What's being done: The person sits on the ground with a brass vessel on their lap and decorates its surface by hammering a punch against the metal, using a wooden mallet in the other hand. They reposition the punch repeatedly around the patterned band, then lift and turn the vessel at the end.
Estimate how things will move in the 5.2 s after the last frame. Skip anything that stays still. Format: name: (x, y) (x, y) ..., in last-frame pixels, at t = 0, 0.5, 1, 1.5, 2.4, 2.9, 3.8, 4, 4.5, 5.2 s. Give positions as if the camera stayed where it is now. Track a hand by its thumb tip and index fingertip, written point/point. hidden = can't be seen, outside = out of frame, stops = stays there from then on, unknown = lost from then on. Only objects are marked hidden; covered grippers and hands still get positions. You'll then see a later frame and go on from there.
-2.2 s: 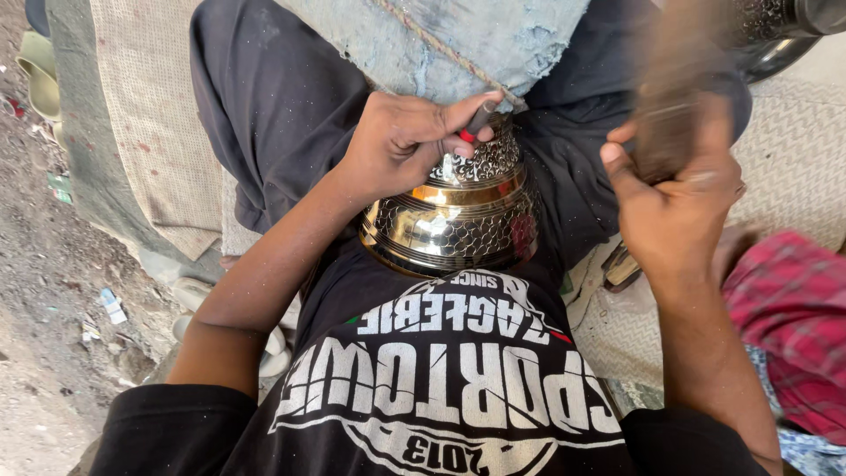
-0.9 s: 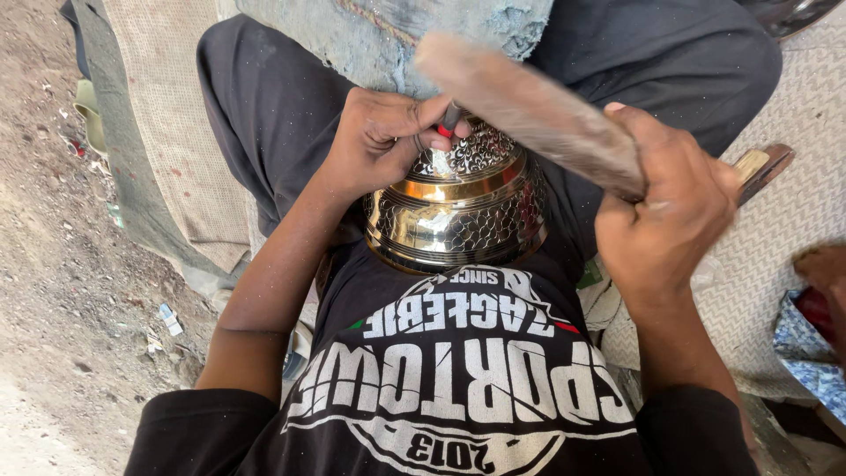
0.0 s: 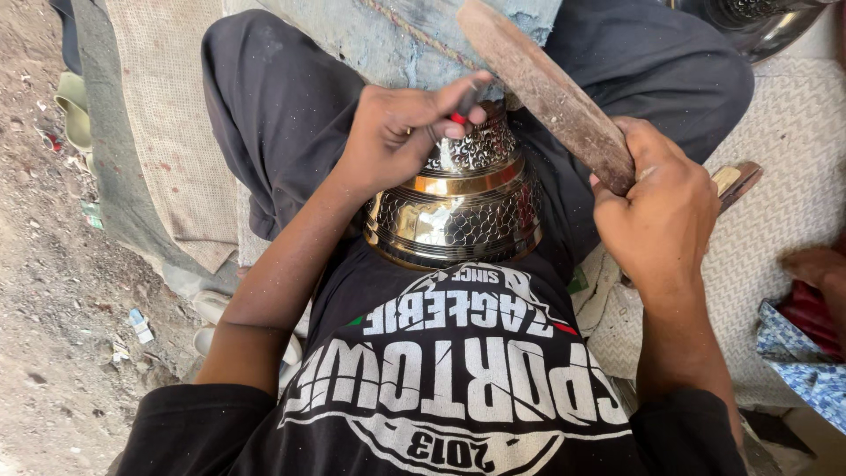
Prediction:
wooden mallet stick: (558, 106) (542, 175) (606, 111) (634, 66) (598, 86) (602, 56) (588, 26) (726, 7) (657, 12) (606, 32)
metal punch with red band: (463, 110) (346, 114) (388, 88) (480, 116) (481, 120) (477, 116) (471, 111) stops
engraved brass vessel: (453, 194) (446, 183) (469, 187) stops
left hand: (452, 119)/(478, 76) (365, 109)/(338, 64) (403, 114)/(379, 53) (488, 132)/(488, 95) (487, 129)/(487, 91) (475, 130)/(484, 93) (472, 125)/(480, 98) (467, 128)/(478, 80) (479, 124)/(479, 69) (472, 117)/(474, 76)
right hand: (613, 182)/(620, 145) (525, 236)/(539, 218) (560, 166)/(566, 149) (653, 114)/(678, 86) (706, 114)/(691, 50) (693, 124)/(668, 60) (671, 94)/(655, 37) (659, 71)/(633, 14) (682, 51)/outside (670, 73)/(626, 22)

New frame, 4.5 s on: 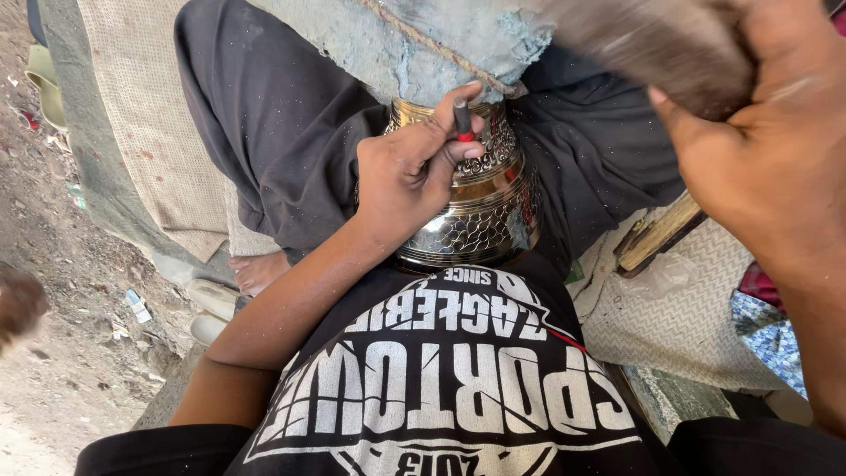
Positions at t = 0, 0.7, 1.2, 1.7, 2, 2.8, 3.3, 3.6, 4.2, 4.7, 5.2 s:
wooden mallet stick: (661, 46) (607, 64) (542, 93) (574, 59) (656, 60) (663, 75) (546, 82) (629, 72) (593, 42) (699, 26) (533, 64)
metal punch with red band: (464, 127) (459, 127) (457, 128) (467, 125) (478, 120) (469, 117) (463, 116) (461, 114) (440, 117) stops
left hand: (472, 142)/(472, 89) (464, 135)/(467, 96) (457, 137)/(466, 111) (451, 138)/(474, 84) (464, 138)/(496, 76) (464, 125)/(481, 73) (458, 128)/(476, 76) (448, 125)/(469, 92) (449, 131)/(441, 73) (441, 124)/(444, 70) (430, 121)/(440, 79)
right hand: (686, 86)/(660, 26) (672, 109)/(628, 58) (660, 112)/(626, 58) (687, 146)/(677, 80) (696, 128)/(706, 50) (665, 121)/(646, 66) (664, 124)/(642, 65) (659, 132)/(636, 65) (700, 126)/(657, 48) (668, 92)/(614, 28) (676, 108)/(623, 38)

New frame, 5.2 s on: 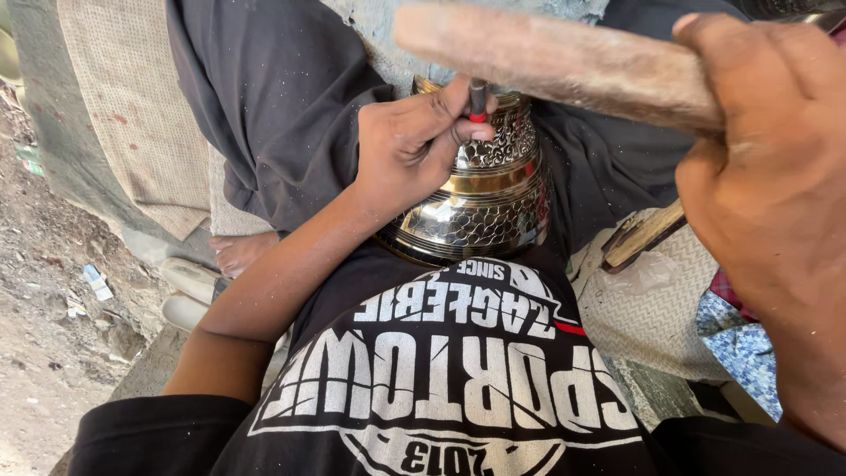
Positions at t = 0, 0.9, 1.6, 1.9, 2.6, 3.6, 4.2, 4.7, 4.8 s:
wooden mallet stick: (588, 69) (601, 59) (564, 12) outside (541, 36) outside (674, 3) (588, 59) (642, 16)
metal punch with red band: (477, 107) (454, 102) (450, 105) (450, 104) (450, 103) (490, 101) stops
left hand: (461, 116)/(482, 75) (467, 128)/(469, 90) (462, 127)/(461, 80) (460, 122)/(456, 71) (456, 118)/(456, 62) (495, 121)/(502, 70) (476, 114)/(500, 66) (469, 116)/(498, 76) (478, 119)/(497, 73)
right hand: (728, 127)/(693, 53) (728, 128)/(711, 61) (699, 51)/outside (677, 32)/outside (652, 31)/outside (755, 61)/outside (743, 68)/outside (739, 99)/(694, 31) (739, 101)/(706, 34)

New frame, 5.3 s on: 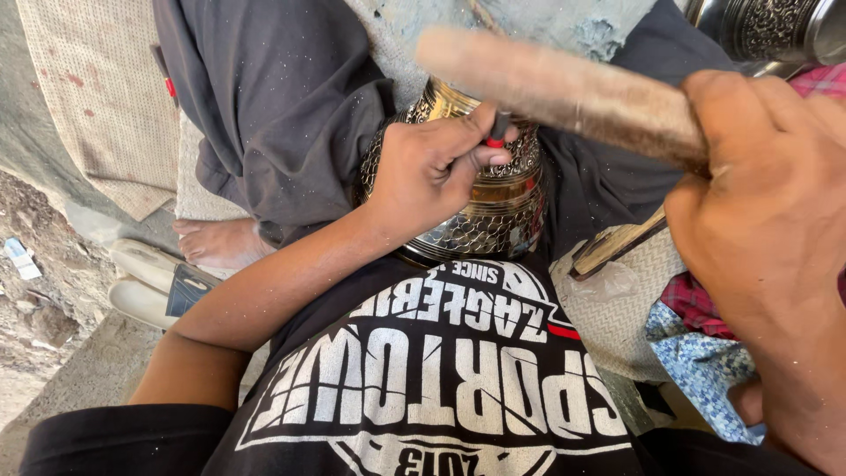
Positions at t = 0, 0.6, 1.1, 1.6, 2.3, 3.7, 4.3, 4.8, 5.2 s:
wooden mallet stick: (588, 99) (594, 74) (603, 79) (621, 54) (597, 103) (604, 125) (603, 151) (599, 161) (702, 182)
metal punch with red band: (497, 134) (489, 125) (482, 125) (470, 128) (456, 123) (459, 133) (463, 148) (510, 166) (515, 177)
left hand: (476, 147)/(507, 105) (477, 142)/(506, 101) (475, 139)/(495, 93) (481, 150)/(481, 144) (470, 130)/(474, 125) (469, 145)/(461, 127) (475, 160)/(486, 140) (488, 190)/(535, 134) (496, 195)/(552, 149)
right hand: (714, 166)/(709, 100) (704, 131)/(692, 83) (706, 133)/(694, 71) (683, 155)/(680, 78) (657, 144)/(659, 35) (648, 164)/(642, 95) (648, 192)/(651, 165) (544, 225)/(578, 207) (608, 217)/(647, 186)

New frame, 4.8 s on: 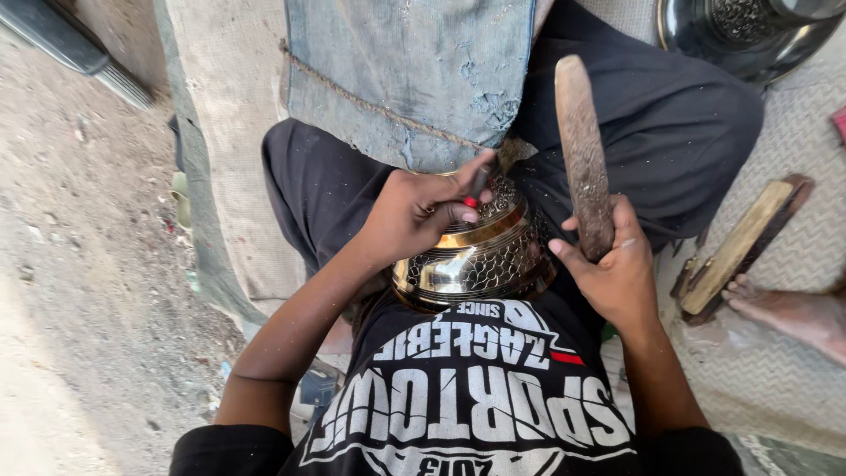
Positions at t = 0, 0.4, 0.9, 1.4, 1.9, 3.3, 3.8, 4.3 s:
wooden mallet stick: (584, 165) (677, 144) (574, 154) (580, 144) (557, 180) (541, 195) (643, 110) (548, 127)
metal punch with red band: (476, 190) (480, 198) (483, 194) (483, 194) (481, 195) (392, 200) (461, 165) (469, 171)
left hand: (468, 217)/(484, 158) (476, 219)/(497, 164) (482, 217)/(494, 175) (481, 214)/(497, 185) (477, 212)/(494, 175) (411, 211)/(394, 167) (469, 181)/(459, 140) (470, 183)/(468, 142)
right hand: (555, 241)/(583, 214) (591, 209)/(623, 168) (590, 210)/(602, 176) (578, 218)/(593, 190) (590, 218)/(597, 182) (522, 217)/(520, 235) (579, 206)/(616, 160) (615, 143)/(602, 114)

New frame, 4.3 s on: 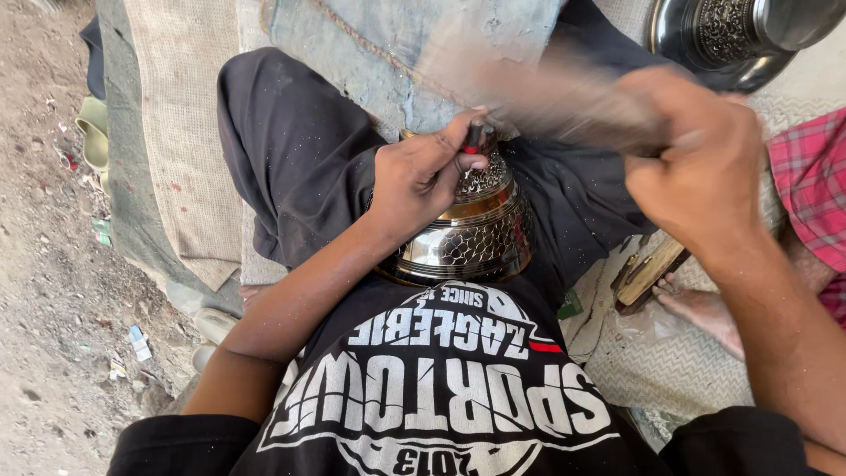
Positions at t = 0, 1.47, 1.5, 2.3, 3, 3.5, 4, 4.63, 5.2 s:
wooden mallet stick: (568, 106) (569, 105) (606, 92) (627, 103) (547, 117) (626, 96) (539, 128) (638, 93) (543, 151)
metal punch with red band: (472, 141) (471, 144) (471, 146) (469, 150) (468, 151) (470, 152) (473, 152) (482, 148) (480, 159)
left hand: (468, 156)/(479, 109) (481, 163)/(478, 123) (480, 164)/(478, 119) (475, 164)/(478, 116) (474, 168)/(477, 128) (470, 168)/(481, 124) (465, 158)/(488, 119) (450, 163)/(499, 126) (457, 156)/(499, 146)
right hand: (632, 135)/(631, 100) (620, 153)/(630, 122) (608, 149)/(631, 119) (604, 142)/(633, 101) (616, 158)/(600, 115) (592, 142)/(616, 117) (607, 164)/(599, 128) (644, 151)/(663, 97) (606, 201)/(596, 162)

